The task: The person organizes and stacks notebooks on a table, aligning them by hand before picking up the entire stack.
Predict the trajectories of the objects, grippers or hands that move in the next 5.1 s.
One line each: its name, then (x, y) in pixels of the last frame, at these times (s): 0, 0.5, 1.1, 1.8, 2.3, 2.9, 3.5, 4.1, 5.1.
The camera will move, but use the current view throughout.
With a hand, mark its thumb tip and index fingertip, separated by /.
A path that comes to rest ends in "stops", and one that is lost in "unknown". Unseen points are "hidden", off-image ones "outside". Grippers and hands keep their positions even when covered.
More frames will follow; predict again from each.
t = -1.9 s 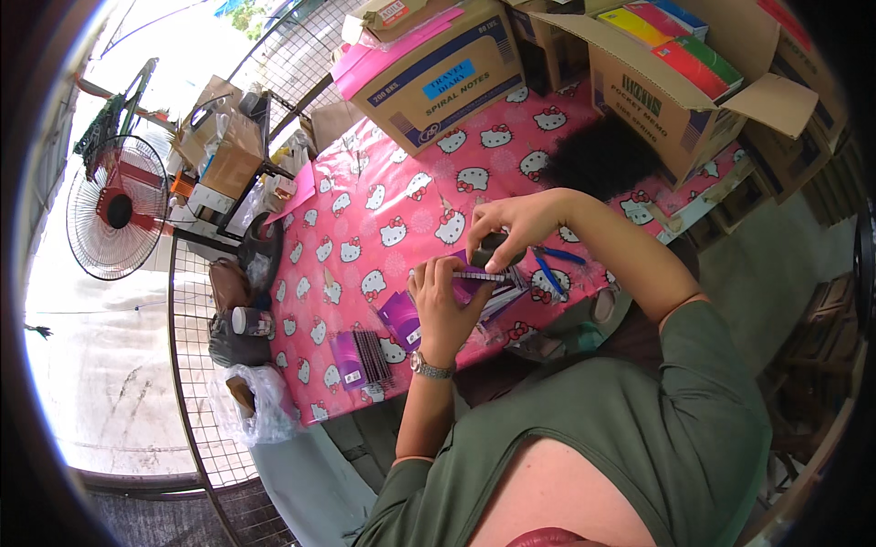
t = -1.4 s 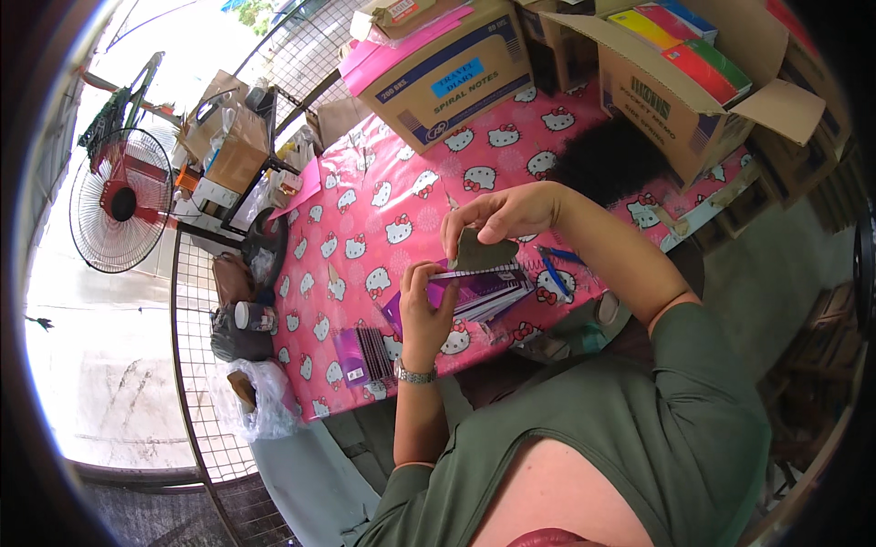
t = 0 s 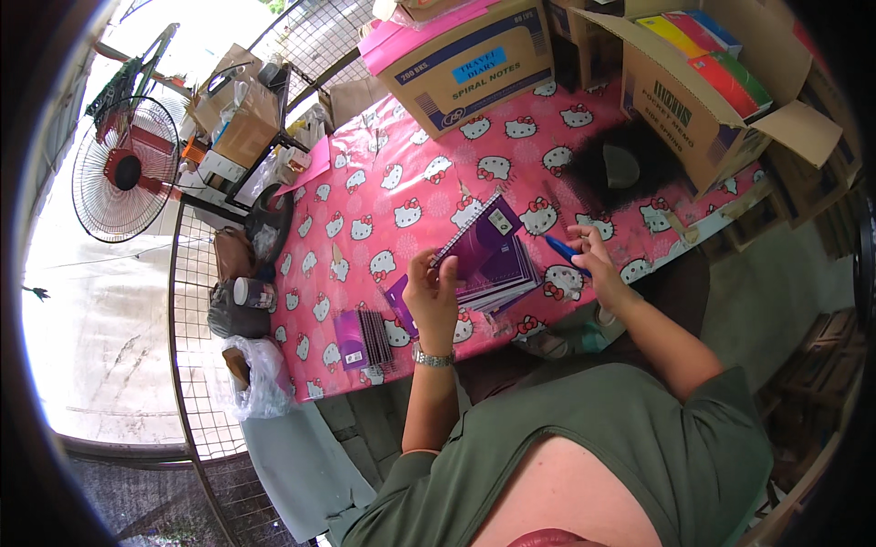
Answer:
blue-handled pliers: (565, 252) (486, 289) (551, 253) (566, 262) stops
dark green rubber pad: (620, 165) (620, 165) (620, 165) (620, 165) (620, 165) (620, 165) (536, 206) (534, 246) (499, 233)
purple spiral notebook: (476, 239) (483, 242) (409, 299) stops
purple spiral notebook: (498, 269) (498, 269) (498, 269) (491, 255) (497, 255) (519, 253) (488, 263) (499, 264) (504, 259)
left hand: (444, 256)/(438, 251) (446, 271)/(443, 259) (397, 325)/(392, 327) (488, 295)/(497, 277) (483, 263)/(484, 247) (500, 265)/(497, 248) (493, 270)/(474, 254) (502, 276)/(484, 258) (473, 263)/(458, 246)
right hand: (568, 266)/(567, 238) (502, 318)/(478, 272) (543, 265)/(549, 242) (545, 223)/(530, 211) (534, 239)/(524, 230) (520, 270)/(509, 240) (536, 206)/(521, 200) (510, 248)/(494, 248) (482, 243)/(470, 235)

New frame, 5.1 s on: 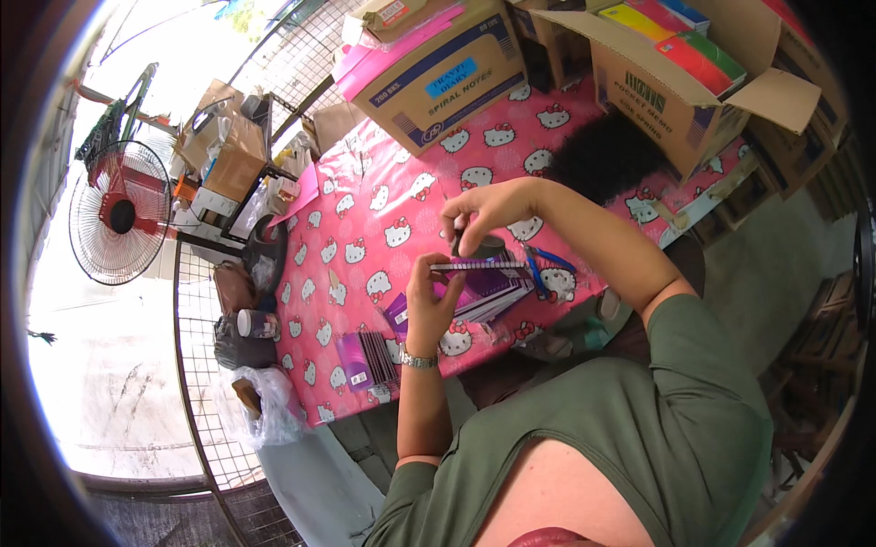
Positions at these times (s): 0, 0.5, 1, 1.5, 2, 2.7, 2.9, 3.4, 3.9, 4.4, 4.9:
blue-handled pliers: (542, 267) (542, 267) (530, 260) (472, 297) (457, 303) (556, 273) stops
dark green rubber pad: (479, 246) (518, 169) (602, 144) stops
purple spiral notebook: (478, 273) (479, 273) (476, 247) (473, 243) (449, 241) (402, 318) stops
left hand: (461, 276)/(445, 262) (449, 273)/(437, 263) (447, 268)/(432, 254) (444, 268)/(441, 263) (418, 283)/(411, 269) (425, 283)/(413, 271) (489, 301)/(482, 283) (486, 304)/(485, 284) (466, 276)/(470, 257) (476, 272)/(477, 257) (489, 270)/(482, 254)
right hand: (465, 257)/(454, 251) (519, 183)/(530, 161) (546, 284)/(543, 251) (511, 316)/(498, 263) (497, 312)/(477, 276) (560, 196)/(562, 189) (557, 190)/(555, 185) (558, 182)/(553, 176) (515, 253)/(498, 241) (516, 254)/(497, 246) (508, 259)/(491, 241)

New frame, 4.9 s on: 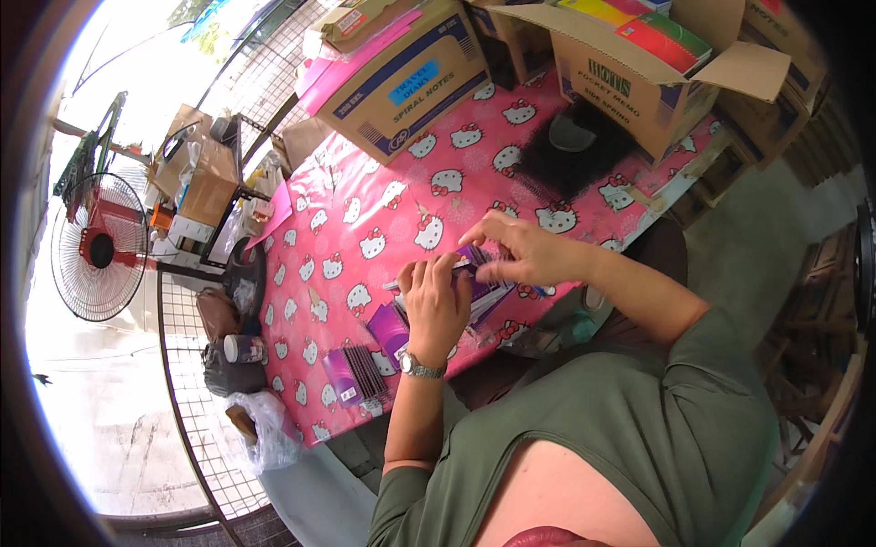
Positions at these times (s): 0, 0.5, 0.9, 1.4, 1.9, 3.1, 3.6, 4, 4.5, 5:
blue-handled pliers: (541, 290) (541, 290) (541, 290) (541, 290) (541, 290) (541, 290) (514, 275) (448, 299) (444, 320) (522, 264)
dark green rubber pad: (571, 133) (524, 155) (476, 180) (460, 251) (451, 267) (453, 183) (608, 142) stops
purple spiral notebook: (438, 275) (444, 276) (433, 282) (444, 282) (443, 286) (445, 279) (425, 261) (433, 264) (420, 262) (387, 331)
left hand: (465, 273)/(456, 258) (462, 277)/(457, 264) (456, 285)/(446, 271) (462, 288)/(439, 272) (464, 285)/(436, 269) (422, 282)/(411, 274) (409, 278)/(404, 273) (419, 284)/(409, 278) (411, 298)/(404, 284) (390, 362)/(377, 360)
right hand: (482, 260)/(463, 244) (526, 137)/(547, 123) (491, 198)/(482, 177) (484, 264)/(451, 260) (474, 266)/(432, 259) (469, 192)/(466, 181) (532, 278)/(528, 247) (487, 312)/(472, 264) (460, 319)/(445, 308) (519, 238)/(520, 223)

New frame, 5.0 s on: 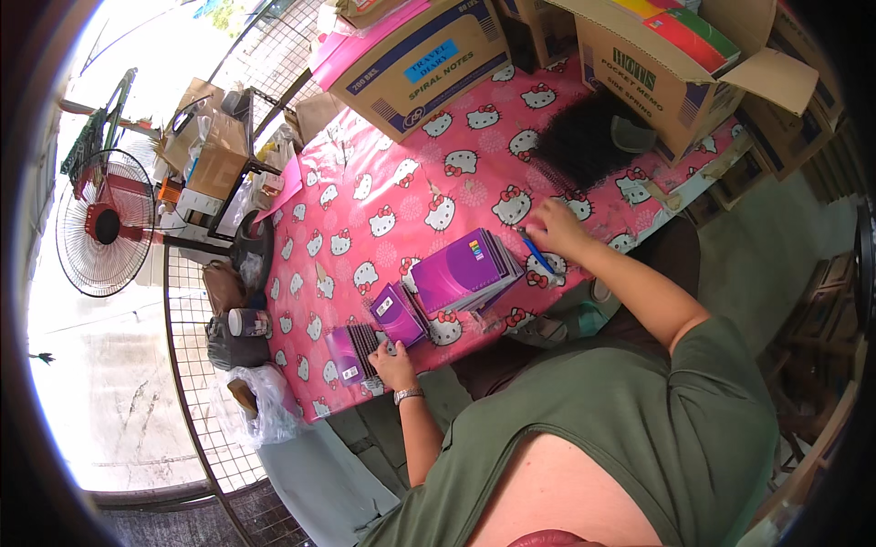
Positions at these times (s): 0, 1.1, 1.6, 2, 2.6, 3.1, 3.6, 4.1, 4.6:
dark green rubber pad: (631, 134) (631, 134) (631, 134) (631, 134) (492, 239) (485, 239) (486, 244) (455, 240) (452, 232)
left hand: (395, 339)/(382, 336) (463, 258)/(458, 245) (463, 259)/(459, 243) (466, 264)/(459, 247) (475, 268)/(458, 255) (481, 272)/(462, 254) (481, 270)/(453, 252) (444, 268)/(432, 256) (443, 262)/(425, 251)
right hand: (534, 224)/(536, 208) (498, 234)/(479, 228) (496, 244)/(476, 233) (508, 188)/(511, 169) (507, 238)/(480, 227) (504, 263)/(476, 249) (487, 259)/(459, 242) (462, 244)/(442, 239) (450, 247)/(437, 240)

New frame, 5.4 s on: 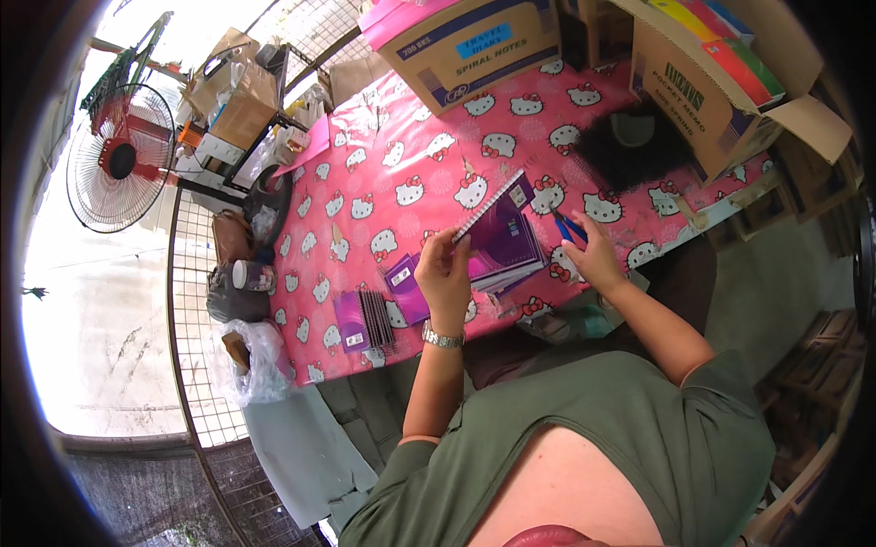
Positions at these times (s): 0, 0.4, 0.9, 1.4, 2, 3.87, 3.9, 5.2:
blue-handled pliers: (569, 230) (505, 265) (536, 238) (569, 242) stops
dark green rubber pad: (632, 130) (632, 130) (632, 130) (632, 130) (632, 130) (632, 130) (632, 130) (514, 233)
purple spiral notebook: (495, 219) (500, 211) (437, 234) (418, 282) stops
left hand: (463, 237)/(459, 228) (466, 246)/(466, 232) (403, 255)/(401, 244) (401, 249)/(398, 241) (494, 259)/(502, 242) (507, 246)/(504, 228) (507, 247)/(504, 229) (510, 253)/(490, 232)
right hand: (563, 250)/(570, 215) (521, 288)/(508, 241) (536, 272)/(527, 227) (578, 186)/(583, 174) (587, 173)/(586, 167) (524, 247)/(520, 220) (522, 249)/(517, 222) (524, 240)/(502, 225)

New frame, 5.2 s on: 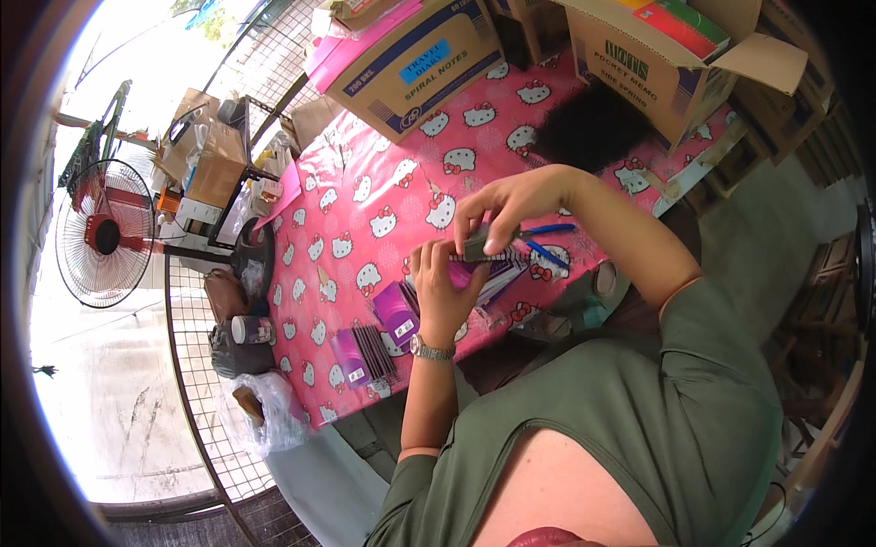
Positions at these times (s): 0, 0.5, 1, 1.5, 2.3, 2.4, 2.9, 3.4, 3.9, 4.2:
blue-handled pliers: (543, 242) (543, 242) (543, 242) (540, 241) (478, 285) (472, 284) (547, 239) (547, 239) (534, 233) (439, 193)
dark green rubber pad: (479, 246) (467, 227) (508, 142) (594, 112) stops
purple spiral notebook: (467, 264) (478, 255) (471, 251) (463, 228) (459, 228) (441, 237) (396, 310) stops
left hand: (483, 265)/(459, 249) (463, 258)/(449, 243) (444, 256)/(433, 247) (435, 253)/(430, 247) (433, 265)/(425, 254) (416, 273)/(409, 264) (392, 335)/(380, 333) (473, 270)/(464, 253) (412, 293)/(384, 285) (420, 289)/(393, 282)
right hand: (492, 251)/(469, 241) (471, 238)/(447, 232) (513, 162)/(514, 142) (547, 248)/(547, 216) (484, 289)/(463, 274) (488, 282)/(470, 261) (545, 201)/(547, 186) (553, 166)/(545, 155) (537, 243)/(540, 225) (460, 212)/(443, 193)

